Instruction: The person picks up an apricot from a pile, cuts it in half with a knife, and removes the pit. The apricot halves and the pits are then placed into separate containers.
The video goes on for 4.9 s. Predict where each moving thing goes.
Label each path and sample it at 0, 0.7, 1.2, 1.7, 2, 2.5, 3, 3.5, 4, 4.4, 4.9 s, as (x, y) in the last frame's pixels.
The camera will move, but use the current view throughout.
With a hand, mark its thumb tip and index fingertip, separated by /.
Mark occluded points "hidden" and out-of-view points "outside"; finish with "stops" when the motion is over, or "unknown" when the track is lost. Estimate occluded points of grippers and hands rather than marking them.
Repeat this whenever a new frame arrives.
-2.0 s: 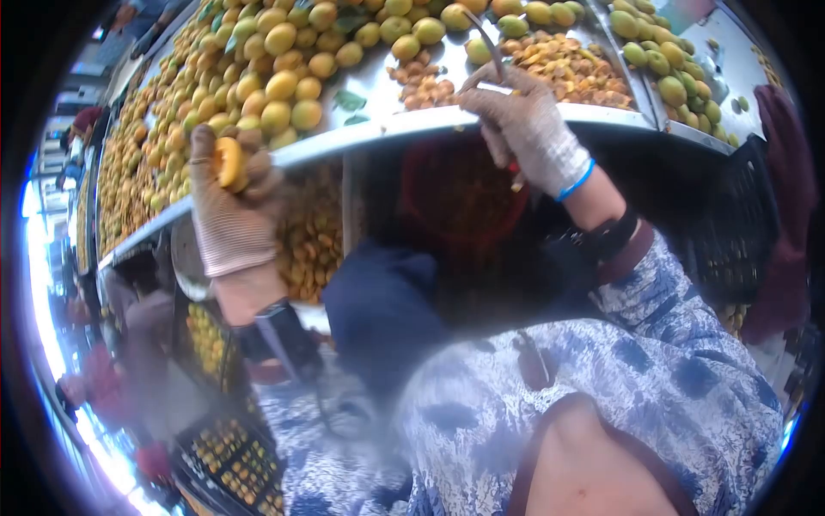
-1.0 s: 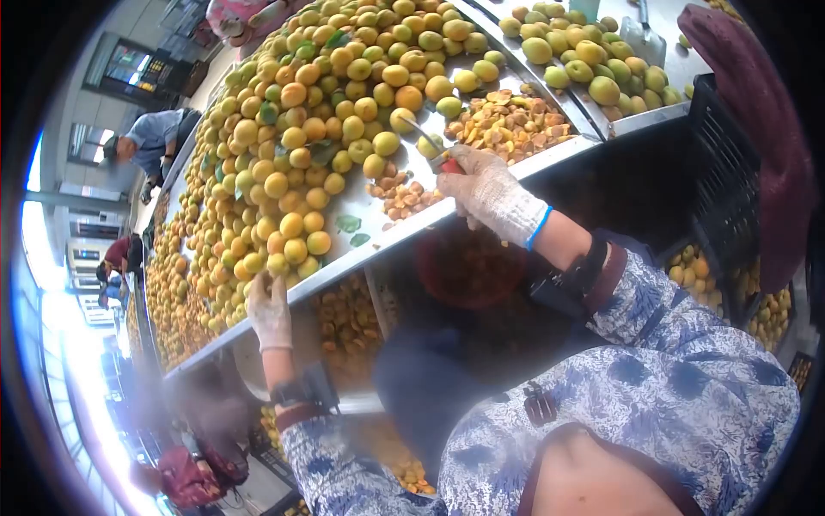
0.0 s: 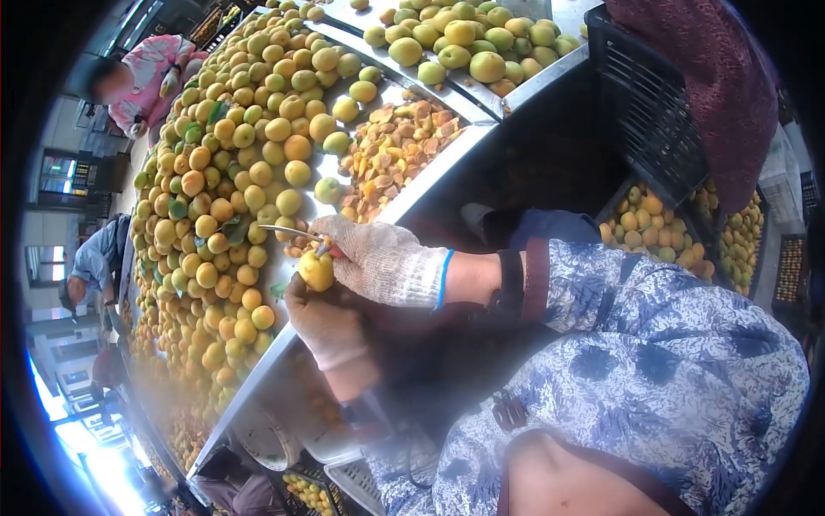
curved knife with red handle: (322, 241) (327, 273) (327, 293) (331, 295) (320, 292) (326, 299) (332, 293) (338, 279) (329, 295) (339, 287) (354, 273)
yellow-green apricot: (316, 270) (313, 290) (291, 290) (289, 291) (284, 293) (295, 290) (289, 287) (321, 273) (320, 288) stops
left hand: (328, 272)/(313, 255) (278, 286)/(308, 260) (256, 290)/(289, 260) (252, 303)/(291, 257) (264, 298)/(292, 271) (261, 295)/(292, 261) (257, 299)/(296, 267) (345, 268)/(319, 255) (326, 282)/(319, 258) (343, 284)/(324, 271) (331, 289)/(321, 265)
right hand: (336, 259)/(325, 228) (334, 292)/(329, 268) (336, 313)/(327, 264) (331, 311)/(326, 257) (325, 308)/(324, 261) (331, 308)/(327, 261) (338, 302)/(322, 247) (341, 280)/(337, 253) (348, 293)/(326, 266) (349, 290)/(323, 273) (349, 298)/(334, 288)

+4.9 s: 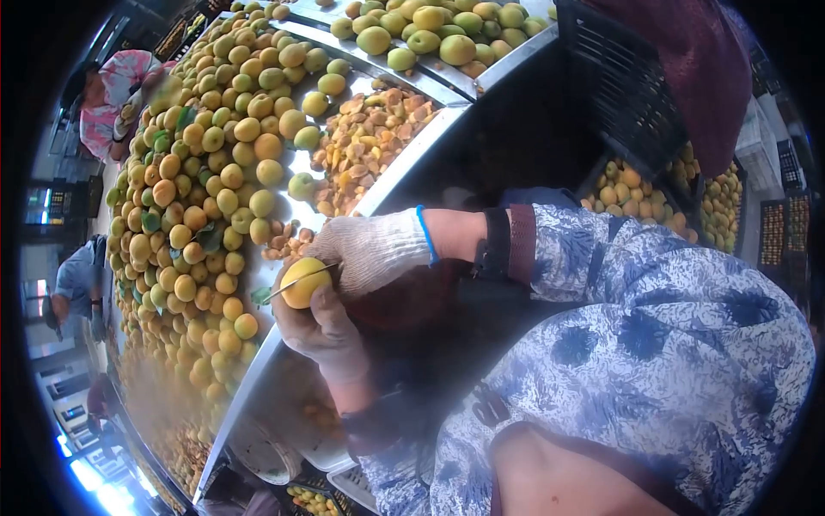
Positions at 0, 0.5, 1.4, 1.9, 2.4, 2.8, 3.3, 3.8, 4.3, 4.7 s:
curved knife with red handle: (335, 266) (325, 275) (346, 273) (335, 190) (340, 246) (331, 228) (320, 213) (309, 207) (371, 102) (352, 122)
yellow-green apricot: (305, 283) (299, 276) (321, 275) (297, 269) (312, 285) (303, 275) (327, 274) (338, 272) (356, 273) (379, 270)
left hand: (313, 283)/(301, 261) (275, 284)/(301, 249) (322, 274)/(299, 250) (312, 255)/(291, 256) (319, 275)/(308, 263) (264, 288)/(291, 245) (295, 260)/(318, 236) (331, 263)/(340, 235) (323, 252)/(356, 238) (353, 249)/(373, 234)
right hand: (332, 292)/(316, 283) (346, 279)/(338, 262) (363, 289)/(353, 282) (328, 237)/(334, 228) (312, 261)/(333, 290) (307, 235)/(310, 267) (306, 234)/(315, 237) (299, 232)/(305, 226) (338, 81)/(323, 115) (309, 120)/(300, 144)

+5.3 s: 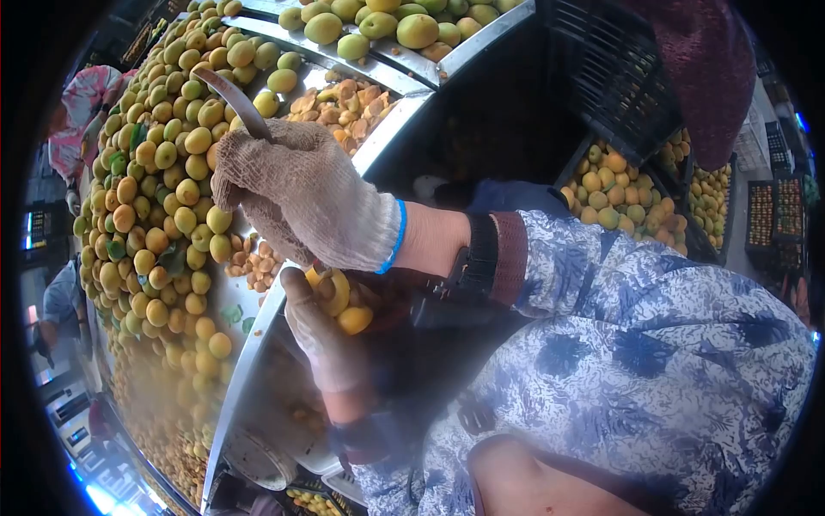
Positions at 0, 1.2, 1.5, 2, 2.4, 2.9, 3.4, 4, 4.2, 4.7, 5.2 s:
curved knife with red handle: (268, 144) (231, 238) (275, 187) (292, 232) (302, 159) (309, 151) (272, 279) (282, 274) (293, 249) (299, 246) (295, 253)
yellow-green apricot: (338, 298) (365, 322) (352, 315) (340, 330) (326, 311) (325, 299) (275, 306) (262, 334) (255, 335) (259, 373) (228, 415)
small yellow apricot piece: hidden hidden hidden hidden hidden hidden hidden (250, 312) (247, 276) (254, 270) (254, 281)
left hand: (290, 276)/(329, 267) (323, 278)/(369, 289) (316, 271)/(347, 268) (300, 307)/(326, 281) (265, 291)/(317, 273) (281, 282)/(308, 263) (245, 300)/(251, 281) (223, 327)/(233, 295) (212, 337)/(225, 296) (199, 353)/(229, 342) (190, 408)/(207, 386)
right hand: (228, 152)/(219, 178) (217, 309)/(215, 304) (239, 158)/(244, 226) (265, 142)/(268, 186) (280, 109)/(274, 161) (290, 99)/(285, 143) (270, 325)/(286, 282) (249, 301)/(253, 296) (250, 269)/(256, 263) (252, 260)/(263, 258) (251, 271)/(262, 267)

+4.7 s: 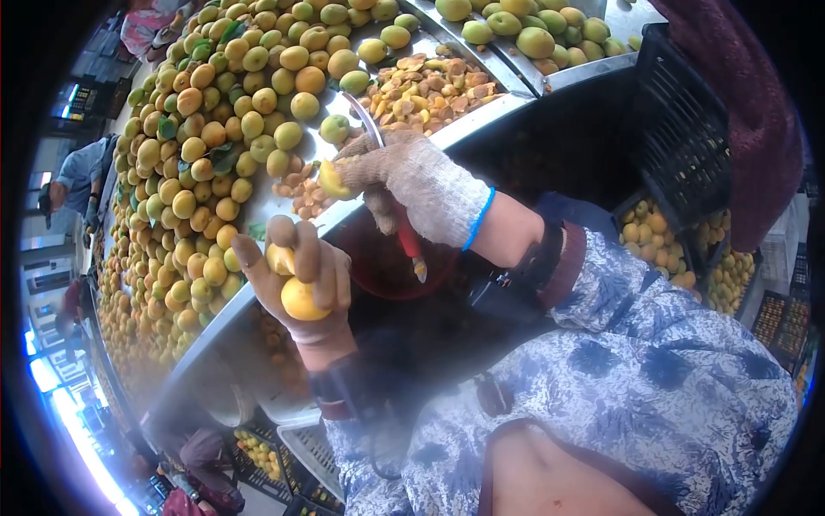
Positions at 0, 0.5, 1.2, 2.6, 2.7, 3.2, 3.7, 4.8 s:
curved knife with red handle: (391, 174) (383, 179) (383, 214) hidden hidden (352, 220) (468, 79) (423, 84)
yellow-green apricot: (297, 281) (227, 324) hidden hidden hidden hidden hidden hidden
small yellow apricot piece: (335, 179) (329, 190) (332, 228) (339, 231) (341, 238) (264, 237) hidden hidden
left hand: (236, 240)/(283, 234) (189, 302)/(218, 286) (309, 437)/(313, 437) (354, 214)/(346, 191) (352, 213)/(338, 191) (285, 222)/(275, 210) (228, 344)/(219, 345) (331, 90)/(311, 69)
right hand: (340, 167)/(347, 173) (333, 178)/(341, 182) (339, 222)/(336, 209) (336, 215)/(342, 202) (329, 211)/(336, 202) (368, 235)/(374, 224) (446, 46)/(437, 57) (408, 77)/(399, 89)

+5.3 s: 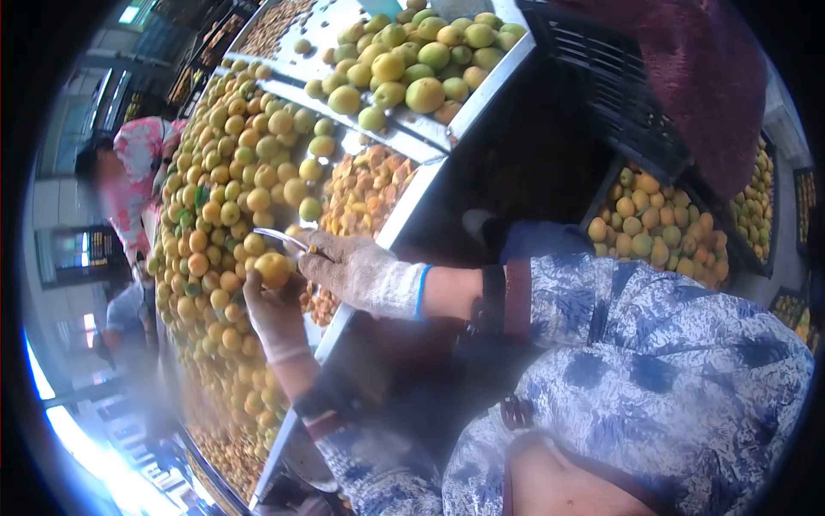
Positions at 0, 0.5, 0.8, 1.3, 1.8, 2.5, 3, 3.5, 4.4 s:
curved knife with red handle: (309, 249) (319, 324) (318, 341) (322, 341) (329, 352) (318, 340) (325, 351) (330, 354) (316, 352)
orange-yellow apricot: (272, 270) (317, 336) (311, 353) (310, 361) (304, 353) (289, 353) (294, 354) stops
left hand: (252, 269)/(273, 256) (280, 344)/(303, 304) (278, 358)/(303, 331) (274, 360)/(301, 336) (272, 365)/(296, 334) (278, 361)/(291, 336) (267, 371)/(293, 336) (273, 370)/(295, 337) (300, 351)/(297, 331)
right hand: (305, 260)/(296, 247) (333, 338)/(307, 299) (329, 349)/(307, 312) (339, 370)/(333, 358) (332, 365)/(322, 319) (319, 355)/(321, 330) (331, 361)/(320, 325) (335, 361)/(325, 324) (327, 341)/(312, 329)

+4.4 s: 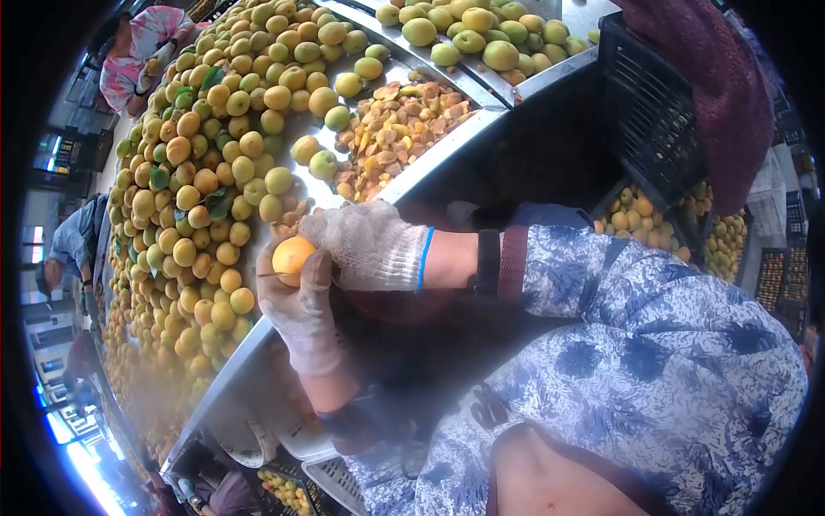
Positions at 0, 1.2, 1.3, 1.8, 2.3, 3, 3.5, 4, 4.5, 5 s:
curved knife with red handle: (309, 271) (337, 262) (344, 242) (336, 233) (354, 191) (383, 133) (405, 99) (411, 96) (417, 80) (412, 82)
orange-yellow apricot: (294, 259) (300, 271) (276, 276) (319, 282) (297, 279) (338, 263) (372, 254) (376, 249) stops
left hand: (310, 249)/(295, 235) (311, 262)/(291, 244) (291, 263)/(273, 253) (359, 262)/(316, 236) (267, 278)/(276, 249) (288, 255)/(320, 220) (333, 245)/(370, 216) (335, 239)/(363, 205) (341, 239)/(378, 214) (332, 239)/(362, 217)
right hand: (328, 259)/(312, 240) (344, 274)/(328, 265) (355, 254)/(338, 241) (315, 272)/(335, 279) (304, 303)/(294, 254) (359, 100)/(355, 119) (373, 72)/(367, 98) (381, 69)/(371, 92) (376, 66)/(364, 79) (378, 68)/(368, 91)

